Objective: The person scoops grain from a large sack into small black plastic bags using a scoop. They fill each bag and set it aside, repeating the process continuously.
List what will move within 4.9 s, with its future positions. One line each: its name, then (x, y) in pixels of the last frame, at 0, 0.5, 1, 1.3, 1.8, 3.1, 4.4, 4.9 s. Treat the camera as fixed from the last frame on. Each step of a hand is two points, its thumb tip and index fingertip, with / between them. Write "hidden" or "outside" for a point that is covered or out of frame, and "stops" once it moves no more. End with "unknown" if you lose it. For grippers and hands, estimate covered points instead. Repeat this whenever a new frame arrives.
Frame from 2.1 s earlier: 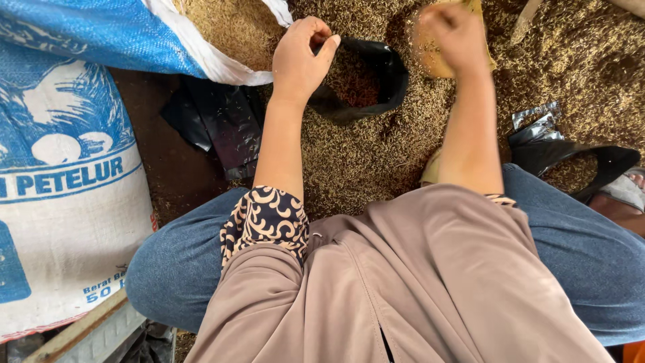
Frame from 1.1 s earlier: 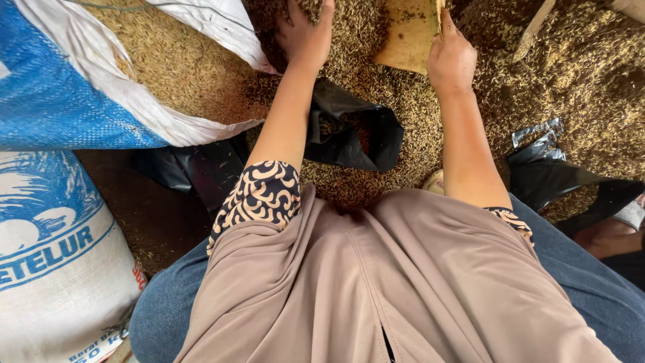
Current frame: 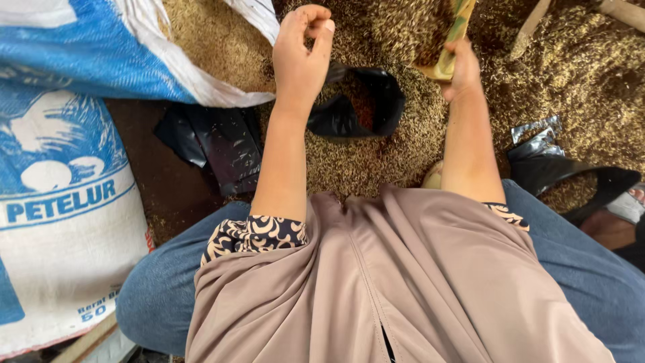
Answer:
yellow plastic scoop: (438, 40) (452, 52) (401, 69) (374, 66) (444, 34) (403, 47) stops
small black plastic bag: (358, 102) (347, 98) (329, 93) (322, 95) (337, 102) outside hidden hidden
left hand: (335, 27)/(330, 12) (336, 118)/(344, 107) (344, 131)/(346, 129) (344, 136)/(346, 133) (331, 118)/(311, 110) (359, 55)/(363, 58) (82, 105)/(66, 91) unknown
right hand: (447, 44)/(451, 41) (484, 43)/(473, 37) (417, 79)/(428, 58) (377, 74)/(399, 22) (475, 10)/outside outside outside (280, 358)/(283, 332)

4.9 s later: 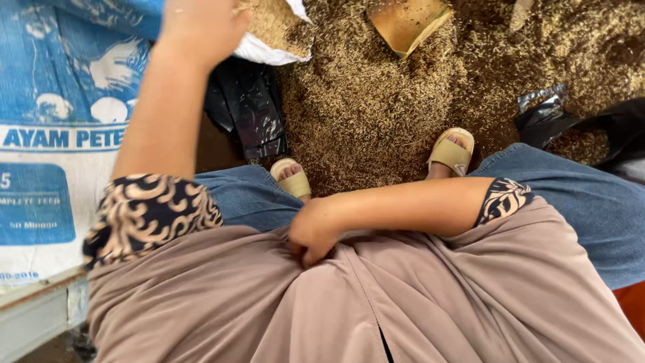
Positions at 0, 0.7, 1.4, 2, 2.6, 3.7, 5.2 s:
small black plastic bag: hidden hidden (262, 116) (312, 121) (308, 130) (293, 103) (380, 58)
right hand: (298, 266)/(300, 252) outside (299, 99)/(293, 99) (316, 121)/(312, 111) (322, 125)/(317, 123) (342, 93)/(340, 81) (391, 34)/(391, 30)

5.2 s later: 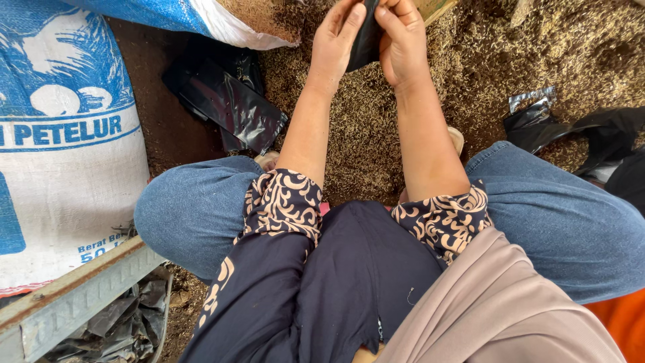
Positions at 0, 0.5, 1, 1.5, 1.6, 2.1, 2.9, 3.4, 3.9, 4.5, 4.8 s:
small black plastic bag: (365, 35) (350, 0) (349, 41) (357, 41) (359, 38) (342, 25) (374, 12) (352, 31) (376, 24) (347, 47) (365, 44)
left hand: (356, 6)/outside (353, 40)/(363, 3) (351, 32)/(349, 32) (347, 37)/(348, 39) (338, 35)/(340, 38) (328, 31)/(325, 34) (336, 47)/(333, 37) (326, 37)/(324, 37) (342, 46)/(343, 40) (317, 40)/(319, 39) (346, 52)/(345, 48)
right hand: (377, 9)/(377, 4) (372, 16)/(372, 19) (350, 41)/(354, 32) (365, 34)/(364, 42) (376, 31)/(373, 40) (349, 55)/(351, 57) (387, 19)/(385, 27) (354, 61)/(348, 56) (361, 41)/(359, 39) (378, 43)/(379, 42) (368, 26)/(375, 15)

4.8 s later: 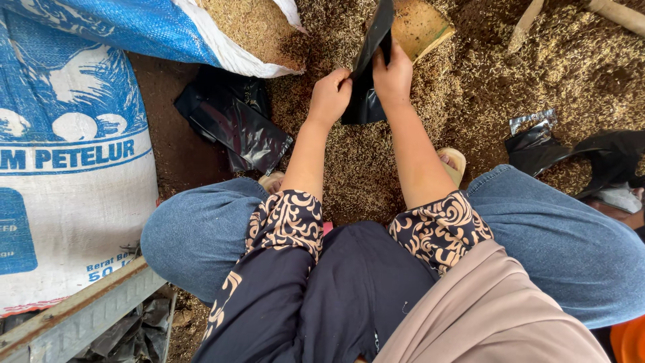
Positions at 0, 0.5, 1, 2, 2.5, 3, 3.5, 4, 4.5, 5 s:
small black plastic bag: (368, 69) (358, 80) (356, 42) (358, 67) (354, 66) (367, 55) (376, 62) (371, 62) (392, 34) (331, 74)
left hand: (350, 76)/(349, 72) (346, 62)/(337, 52) (334, 62)/(335, 45) (334, 67)/(327, 41) (322, 62)/(313, 58) (365, 87)/(353, 60) (328, 51)/(306, 50) (330, 62)/(321, 51) (313, 62)/(318, 54) (307, 62)/(301, 58)
right hand: (370, 52)/(376, 42) (380, 48)/(377, 49) (402, 28)/(372, 35) (388, 48)/(386, 23) (396, 65)/(399, 47) (367, 43)/(359, 49) (397, 37)/(385, 43) (389, 33)/(375, 36) (364, 63)/(365, 52) (337, 120)/(340, 88)

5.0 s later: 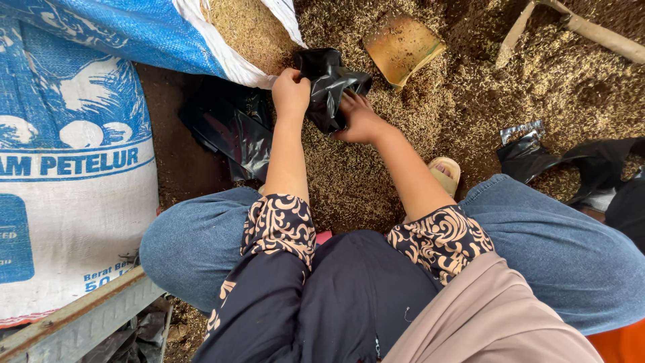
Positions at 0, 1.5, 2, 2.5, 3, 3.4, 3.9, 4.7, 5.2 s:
yellow plastic scoop: (404, 48) (406, 45) (487, 44) (415, 24) (397, 9) outside (464, 73) (429, 80) (421, 71)
small black plastic bag: (331, 87) (335, 106) (341, 126) stops
left hand: (307, 76)/(302, 73) (325, 87)/(319, 76) (348, 26)/(343, 31) (336, 56)/(328, 59) (352, 86)/(319, 67) (352, 82)/(316, 66) (342, 62)/(315, 64) (402, 46)/(397, 39) (349, 91)/(330, 68)
right hand: (336, 131)/(340, 100) (416, 60)/(439, 61) (491, 71)/(526, 32) (428, 48)/outside unknown

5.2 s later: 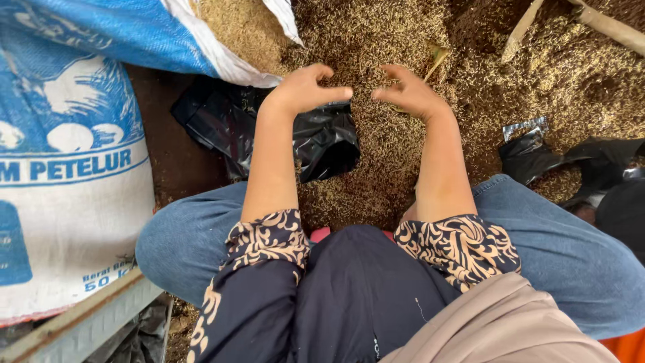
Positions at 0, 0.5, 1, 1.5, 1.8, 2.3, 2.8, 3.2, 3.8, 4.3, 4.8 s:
yellow plastic scoop: (428, 71) (428, 71) (419, 74) (419, 65) (455, 29) (397, 62) (358, 27) (422, 45) (439, 105) (429, 103) (421, 39)
small black plastic bag: (324, 141) (332, 95) (338, 67) (329, 56) (339, 56) (353, 46) (329, 60) (337, 71) (336, 62) stops
left hand: (348, 97)/(329, 71) (313, 100)/(304, 80) (309, 54)/(301, 58) (293, 47)/(290, 52) (307, 45)/(304, 46) (351, 64)/(350, 53) (326, 68)/(322, 56) (307, 78)/(299, 69) (351, 118)/(324, 130) (400, 96)/(395, 85) (317, 75)/(288, 66)
right hand: (376, 96)/(391, 66) (347, 79)/(343, 48) (413, 78)/(427, 83) (422, 72)/(438, 63) (464, 37)/(472, 26) (416, 62)/(422, 59) (347, 63)/(387, 11) (414, 56)/outside (452, 116)/(468, 89) (440, 112)/(455, 89) (436, 60)/(458, 26)

